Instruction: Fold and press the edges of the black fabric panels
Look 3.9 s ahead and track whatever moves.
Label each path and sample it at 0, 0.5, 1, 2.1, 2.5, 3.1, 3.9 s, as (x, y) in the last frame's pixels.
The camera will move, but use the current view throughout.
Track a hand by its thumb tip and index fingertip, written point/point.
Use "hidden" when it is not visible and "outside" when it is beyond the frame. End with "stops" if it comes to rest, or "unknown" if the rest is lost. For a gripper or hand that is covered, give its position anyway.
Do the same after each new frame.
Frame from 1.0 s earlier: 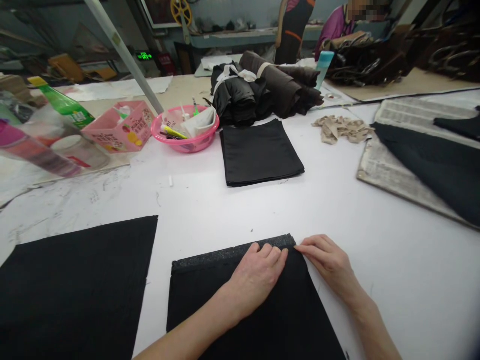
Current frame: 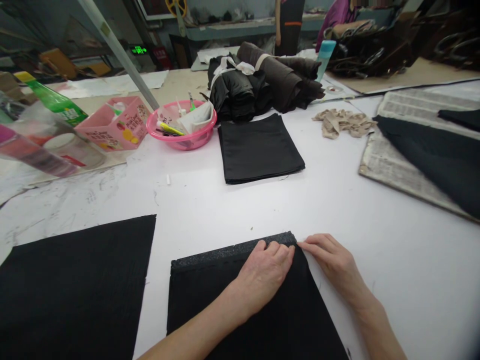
black fabric panel: (253, 312) (252, 312) (252, 313) (252, 317) (250, 319) (245, 334) (238, 340)
left hand: (285, 261)/(295, 247) (285, 264)/(294, 248) (285, 263)/(295, 247) (283, 264)/(284, 253) (236, 279)/(247, 261) (183, 296)/(199, 276) (250, 289)/(252, 276)
right hand: (312, 249)/(300, 245) (310, 250)/(299, 246) (314, 251)/(299, 247) (303, 257)/(289, 244) (297, 261)/(288, 246) (266, 259)/(263, 256) (259, 285)/(263, 280)

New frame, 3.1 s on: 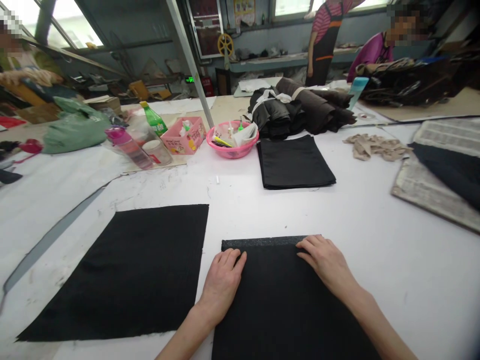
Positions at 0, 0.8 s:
left hand: (235, 265)/(247, 254) (294, 264)/(295, 257)
right hand: (301, 252)/(299, 249) (302, 263)/(303, 263)

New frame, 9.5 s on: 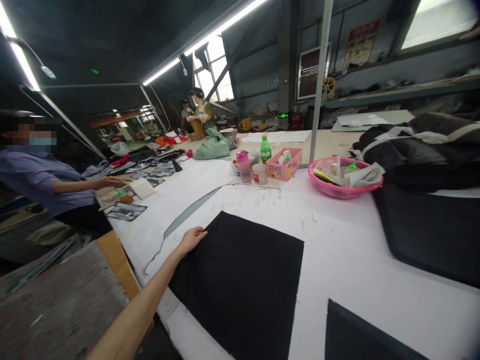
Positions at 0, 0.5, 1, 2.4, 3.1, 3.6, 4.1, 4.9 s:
black fabric panel: (244, 280) (238, 271) (237, 276) stops
black fabric panel: (360, 343) (360, 343) (360, 343) (360, 343) (360, 343) (360, 343) (360, 343) outside
left hand: (208, 232)/(205, 234) (215, 261)/(215, 247) (215, 265)/(213, 249) unknown

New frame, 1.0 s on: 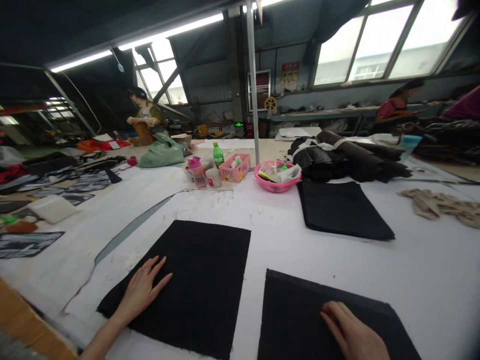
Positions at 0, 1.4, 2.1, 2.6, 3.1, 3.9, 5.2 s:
black fabric panel: (330, 325) (330, 325) (330, 325) (330, 325) (330, 325) outside outside

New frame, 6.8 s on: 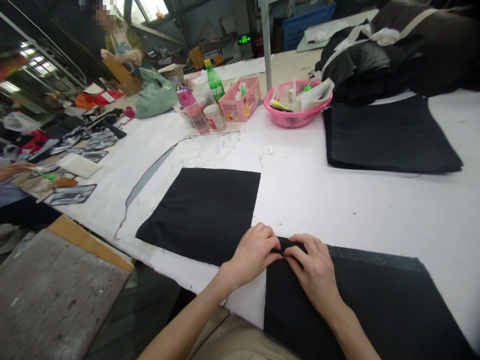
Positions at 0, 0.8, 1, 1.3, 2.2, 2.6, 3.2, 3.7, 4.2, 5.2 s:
black fabric panel: (356, 305) (355, 310) (353, 310) (355, 314) (349, 298) (348, 296) (349, 294) (350, 295) (350, 297) (354, 302)
left hand: (283, 259)/(278, 251) (276, 254)/(275, 256) (276, 254)/(275, 256) (278, 254)/(276, 256) (273, 245)/(276, 247) (272, 249)/(275, 250) (272, 251)/(274, 251) (271, 251)/(275, 249) (271, 253)/(276, 250) (274, 260)/(281, 249)
right hand: (290, 252)/(287, 255) (338, 262)/(353, 264) unknown

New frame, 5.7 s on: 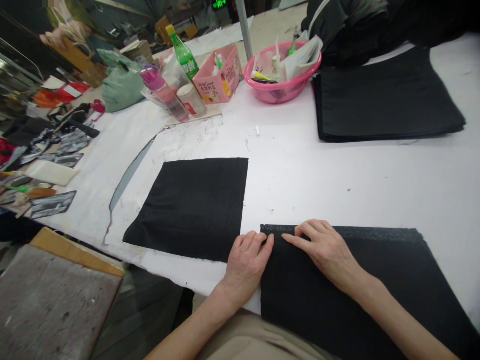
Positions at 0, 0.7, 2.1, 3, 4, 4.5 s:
black fabric panel: (353, 288) (353, 288) (360, 293) (359, 293) stops
left hand: (267, 250)/(275, 237) (275, 251)/(284, 238) (287, 251)/(302, 238) (301, 252)/(318, 241) (316, 252)/(334, 241) (322, 251)/(342, 241)
right hand: (299, 240)/(285, 236) (305, 240)/(290, 236) (328, 244)/(314, 240) (349, 246)/(331, 240) (373, 248)/(352, 243) (386, 250)/(365, 243)

